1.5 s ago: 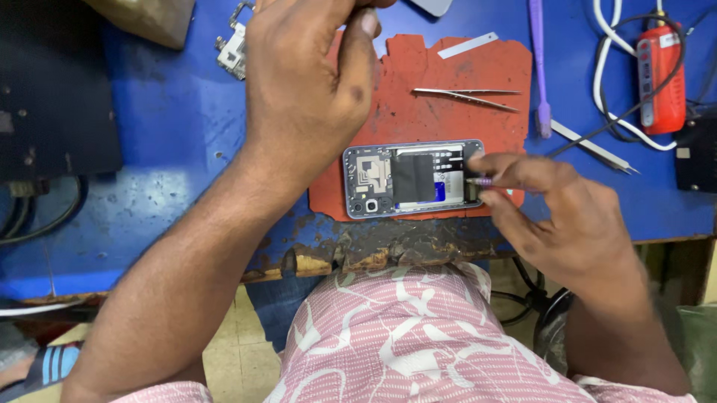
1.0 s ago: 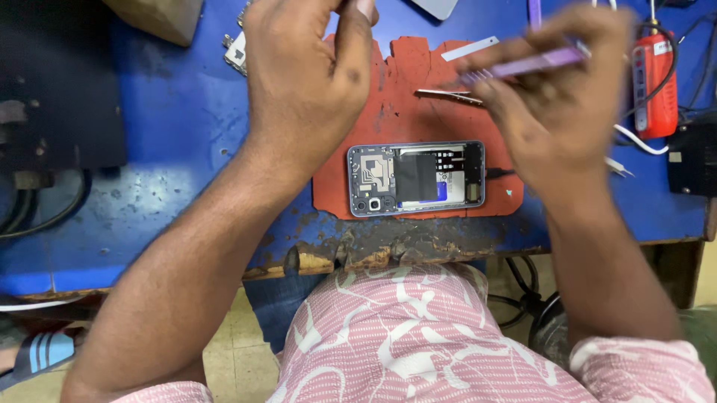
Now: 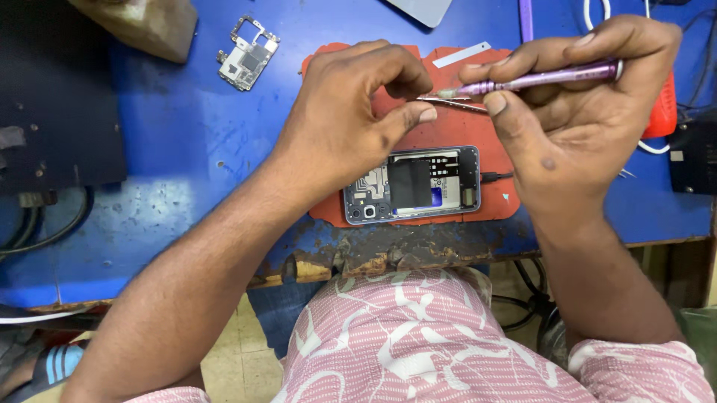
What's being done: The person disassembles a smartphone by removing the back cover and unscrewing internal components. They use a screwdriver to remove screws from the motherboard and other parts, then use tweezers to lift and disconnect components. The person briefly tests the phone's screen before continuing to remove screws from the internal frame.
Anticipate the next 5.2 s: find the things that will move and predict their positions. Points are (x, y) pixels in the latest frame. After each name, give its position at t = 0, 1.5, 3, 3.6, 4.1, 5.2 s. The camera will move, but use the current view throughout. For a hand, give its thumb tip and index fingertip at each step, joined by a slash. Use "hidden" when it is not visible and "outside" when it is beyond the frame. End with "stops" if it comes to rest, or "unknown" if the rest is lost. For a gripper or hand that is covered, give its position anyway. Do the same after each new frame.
purple precision screwdriver: (529, 81) (547, 189) (509, 194) (510, 165) (559, 172) (544, 182)
left hand: (431, 114)/(418, 89) (406, 106)/(405, 105) (402, 123)/(409, 120) (405, 141)/(436, 130) (419, 167)/(430, 156) (409, 183)/(424, 173)
right hand: (495, 92)/(574, 67) (527, 192)/(578, 177) (505, 199)/(540, 186) (515, 180)/(524, 175) (565, 176)/(589, 161) (485, 201)/(508, 181)

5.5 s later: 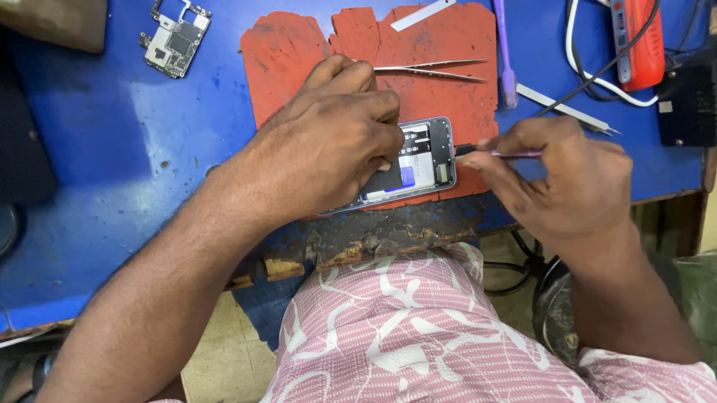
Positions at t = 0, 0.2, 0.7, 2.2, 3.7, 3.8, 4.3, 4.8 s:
purple precision screwdriver: (515, 154) (515, 164) (508, 170) (506, 153) (498, 169) (501, 169) (494, 196) (467, 198)
left hand: (376, 163)/(393, 155) (373, 165)/(392, 155) (378, 164)/(395, 154) (403, 168)/(414, 155) (415, 189)/(416, 155) (412, 203)/(426, 140) (375, 179)/(399, 124) (374, 179)/(399, 124)
right hand: (479, 164)/(508, 147) (481, 163)/(510, 152) (471, 169)/(503, 150) (472, 171)/(499, 149) (465, 168)/(530, 148) (477, 175)/(539, 153) (471, 196)/(511, 187) (458, 204)/(492, 193)

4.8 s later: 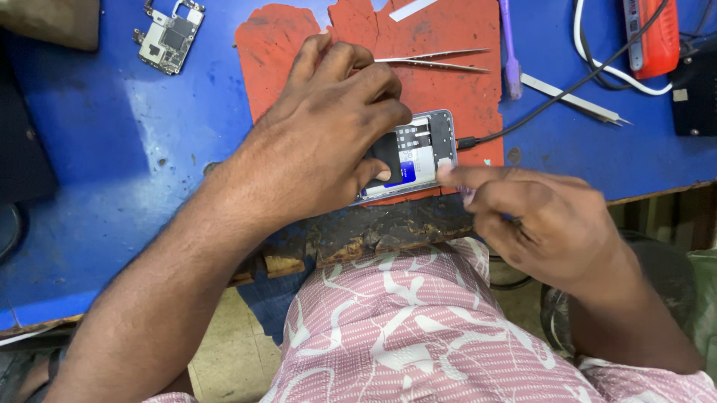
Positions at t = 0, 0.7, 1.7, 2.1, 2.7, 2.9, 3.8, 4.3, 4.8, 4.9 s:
smartphone with back cover removed: (384, 159) (384, 162) (388, 160) (384, 162) (364, 160) (360, 163) (339, 71) (334, 31) (333, 23) (335, 21)
purple precision screwdriver: (469, 194) (470, 187) (467, 183) (466, 181) (435, 90) (431, 98) hidden hidden hidden hidden
left hand: (375, 176)/(399, 119) (376, 174)/(399, 120) (379, 174)/(406, 119) (381, 179)/(405, 120) (324, 197)/(316, 110) (327, 215)/(323, 130) (293, 42)/(288, 37) (284, 21)/outside (293, 25)/outside (293, 27)/outside
right hand: (460, 199)/(495, 189) (456, 194)/(497, 184) (455, 198)/(488, 189) (460, 195)/(492, 173) (445, 98)/(442, 91) (405, 163)/(396, 142) (406, 65)/outside (412, 39)/outside (402, 46)/outside (396, 54)/outside

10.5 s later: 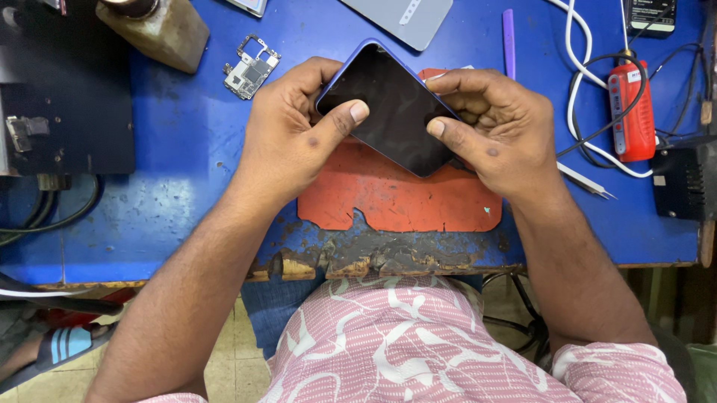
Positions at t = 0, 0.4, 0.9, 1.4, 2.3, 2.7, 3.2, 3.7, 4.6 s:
smartphone with back cover removed: (388, 109) (388, 109) (388, 108) (388, 108) (405, 124) (387, 198) (379, 215) (393, 198) (393, 198)
left hand: (364, 107)/(364, 84) (364, 107)/(364, 84) (364, 109)/(363, 84) (364, 108)/(364, 83) (308, 56)/(329, 71) (226, 61)/(263, 58) (100, 220)/(134, 201) (267, 223)/(269, 211) (316, 218)/(323, 211)
right hand: (435, 125)/(437, 83) (435, 124)/(437, 82) (435, 124)/(436, 83) (435, 124)/(436, 83) (442, 152)/(432, 117) (424, 228)/(399, 212) (424, 252)/(411, 247) (454, 205)/(451, 207) (494, 183)/(493, 184)

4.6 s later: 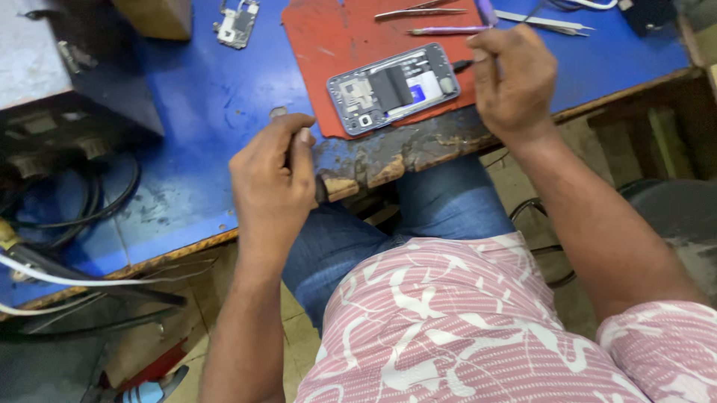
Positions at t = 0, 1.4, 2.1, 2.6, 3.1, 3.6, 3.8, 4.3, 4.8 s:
smartphone with back cover removed: (394, 91) (394, 91) (377, 90) (374, 86) (377, 87) (377, 84) (378, 86) (378, 88) (384, 92)
silver tweezers: (543, 22) (662, 84) (547, 94) (497, 80) (501, 84) (471, 57) (483, 20) (429, 34) (374, 66)
left hand: (301, 129)/(306, 120) (350, 130)/(361, 96) (405, 121)/(400, 85) (394, 118)/(395, 83) (394, 117)/(398, 85) (398, 114)/(397, 84) (401, 117)/(401, 86) (405, 121)/(401, 93) (409, 137)/(407, 122)
right hand: (477, 46)/(476, 46) (687, 78)/(682, 75) (505, 108)/(521, 91) (463, 84)/(483, 60) (468, 86)/(476, 70) (443, 67)/(448, 52) (443, 37)/(454, 23) (395, 60)/(401, 40) (357, 87)/(355, 68)

